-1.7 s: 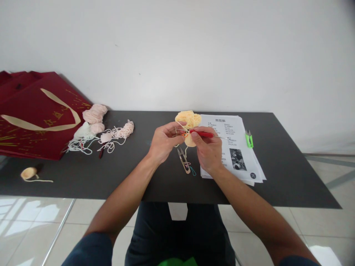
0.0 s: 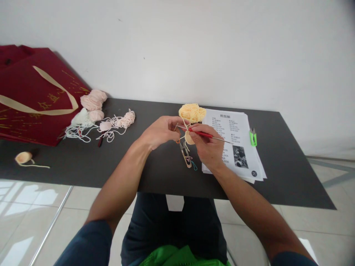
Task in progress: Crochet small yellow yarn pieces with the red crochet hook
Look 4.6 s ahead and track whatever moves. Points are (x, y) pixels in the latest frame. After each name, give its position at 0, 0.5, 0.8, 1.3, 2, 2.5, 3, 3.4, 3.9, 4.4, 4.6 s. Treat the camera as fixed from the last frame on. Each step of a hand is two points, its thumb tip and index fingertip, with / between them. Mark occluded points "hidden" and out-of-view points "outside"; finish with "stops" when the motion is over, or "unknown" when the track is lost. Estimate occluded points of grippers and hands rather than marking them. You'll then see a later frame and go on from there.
red crochet hook: (201, 134) (202, 129) (205, 129) (210, 126) (217, 128) (217, 129) (211, 138) (210, 137) (210, 137) (207, 144) (207, 143)
small yellow crochet piece: (189, 137) (191, 134) (192, 134) (189, 129) (188, 128) (187, 127) (185, 124) stops
left hand: (181, 140)/(193, 127) (180, 136)/(190, 121) (195, 133)/(193, 114) (187, 126)/(187, 110) (185, 125)/(185, 111) (185, 124)/(185, 113) (181, 122)/(184, 119) (181, 121)/(180, 112) stops
right hand: (191, 132)/(192, 130) (192, 129)/(196, 125) (195, 129)/(200, 125) (202, 126)/(206, 124) (204, 128)/(211, 126) (203, 129)/(210, 127) (199, 134)/(200, 133) (198, 133)/(198, 132) (198, 133)/(199, 131) (195, 138)/(192, 135) (194, 137)/(192, 134)

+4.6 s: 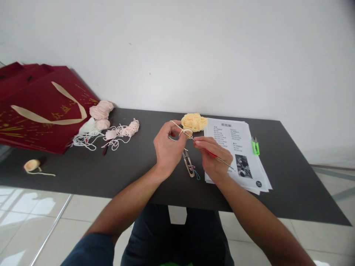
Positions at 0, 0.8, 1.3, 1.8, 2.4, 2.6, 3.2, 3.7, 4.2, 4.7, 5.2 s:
red crochet hook: (210, 154) (204, 152) (207, 143) (213, 134) (214, 140) (220, 138) (219, 134) (215, 133) (214, 133) (215, 134) (215, 139)
small yellow crochet piece: (187, 134) (187, 134) (188, 135) (191, 140) (184, 138) (185, 143) (186, 141) (186, 140) (186, 140) (180, 142) (175, 145)
left hand: (185, 131)/(182, 125) (188, 130)/(182, 120) (186, 129)/(182, 118) (192, 138)/(188, 121) (183, 136)/(189, 124) (187, 137)/(190, 123) (189, 136)/(189, 125) (192, 136)/(188, 121) (191, 135)/(187, 117) (189, 139)/(190, 121) (182, 145)/(195, 134)
right hand: (197, 147)/(195, 144) (195, 147)/(192, 138) (200, 142)/(198, 137) (210, 134)/(212, 134) (209, 137)/(211, 137) (214, 136)/(216, 137) (218, 131)/(218, 133) (215, 129)/(214, 132) (214, 129)/(214, 132) (215, 133)/(215, 133) (213, 140)/(215, 137)

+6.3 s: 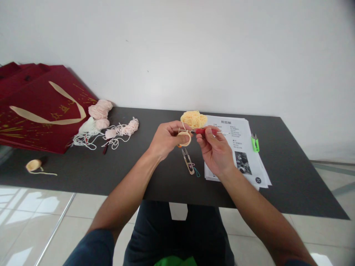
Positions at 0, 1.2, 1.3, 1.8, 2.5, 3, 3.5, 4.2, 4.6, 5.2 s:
red crochet hook: (205, 131) (206, 133) (207, 133) (205, 121) (200, 124) (206, 128) stops
small yellow crochet piece: (184, 138) (187, 141) (187, 141) (189, 131) (187, 133) stops
left hand: (194, 139)/(191, 130) (192, 133)/(189, 121) (192, 133)/(189, 121) (197, 123)/(193, 116) (192, 127)/(187, 121) (194, 130)/(191, 119) (193, 130)/(191, 120) (192, 130)/(185, 110) (192, 129)/(187, 114) (192, 128)/(187, 113)
right hand: (208, 127)/(206, 129) (205, 129)/(205, 129) (202, 131)/(204, 130) (195, 125)/(201, 120) (194, 129)/(198, 123) (196, 129)/(199, 127) (200, 126)/(198, 126) stops

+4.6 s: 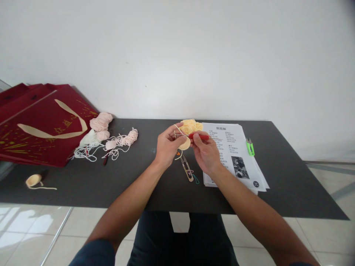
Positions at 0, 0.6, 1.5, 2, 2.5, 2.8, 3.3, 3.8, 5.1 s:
red crochet hook: (199, 137) (199, 137) (200, 141) (204, 134) (207, 135) (208, 134) (202, 133) stops
small yellow crochet piece: (185, 143) (184, 143) (179, 140) (181, 142) (176, 143) (174, 146) (180, 142) (183, 142) (184, 143)
left hand: (189, 137)/(183, 124) (188, 137)/(183, 122) (185, 134)/(181, 122) (187, 136)/(182, 122) (181, 138)/(182, 122) (180, 142)/(186, 128) (186, 138)/(184, 132) (188, 138)/(184, 121) (186, 138)/(182, 123)
right hand: (195, 134)/(194, 134) (195, 134)/(194, 134) (193, 140)/(193, 135) (200, 133)/(202, 133) (202, 133)/(205, 133) (204, 134)/(206, 134) (202, 130)/(202, 132) (199, 133)/(197, 132) (199, 133)/(201, 135)

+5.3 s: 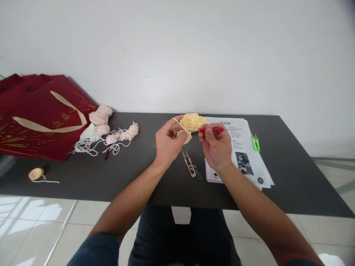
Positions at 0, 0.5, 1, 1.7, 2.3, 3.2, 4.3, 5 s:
red crochet hook: (211, 129) (215, 131) (206, 148) (204, 139) (210, 139) (216, 135) (207, 128) (207, 130)
left hand: (187, 131)/(185, 119) (185, 131)/(183, 119) (182, 129)/(178, 118) (185, 129)/(182, 114) (185, 132)/(184, 119) (187, 137)/(189, 125) (189, 131)/(185, 119) (189, 129)/(184, 117)
right hand: (207, 127)/(209, 129) (207, 130)/(211, 130) (194, 145)/(194, 141) (195, 138)/(196, 134) (201, 137)/(203, 137) (204, 135)/(211, 134) (203, 126)/(205, 127) (203, 128)/(202, 127)

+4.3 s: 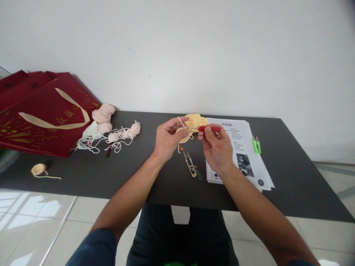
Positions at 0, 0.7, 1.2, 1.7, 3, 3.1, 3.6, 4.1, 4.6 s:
red crochet hook: (209, 129) (209, 131) (209, 131) (205, 148) (216, 133) (215, 132) (209, 129) (204, 130) (188, 121)
small yellow crochet piece: (184, 136) (186, 136) (187, 136) (185, 133) (174, 140) (174, 140) (184, 136) (189, 141) (181, 136)
left hand: (191, 131)/(188, 119) (191, 129)/(187, 118) (192, 129)/(187, 117) (189, 125)/(184, 117) (179, 136)/(188, 129) (179, 137)/(188, 130) (191, 133)/(190, 126) (196, 138)/(196, 126) (187, 132)/(184, 126)
right hand: (206, 127)/(207, 127) (205, 128)/(205, 128) (205, 128)/(204, 127) (194, 144)/(193, 137) (211, 133)/(213, 132) (211, 132)/(212, 131) (209, 126)/(208, 128) (205, 126)/(201, 131) (197, 130)/(197, 135)

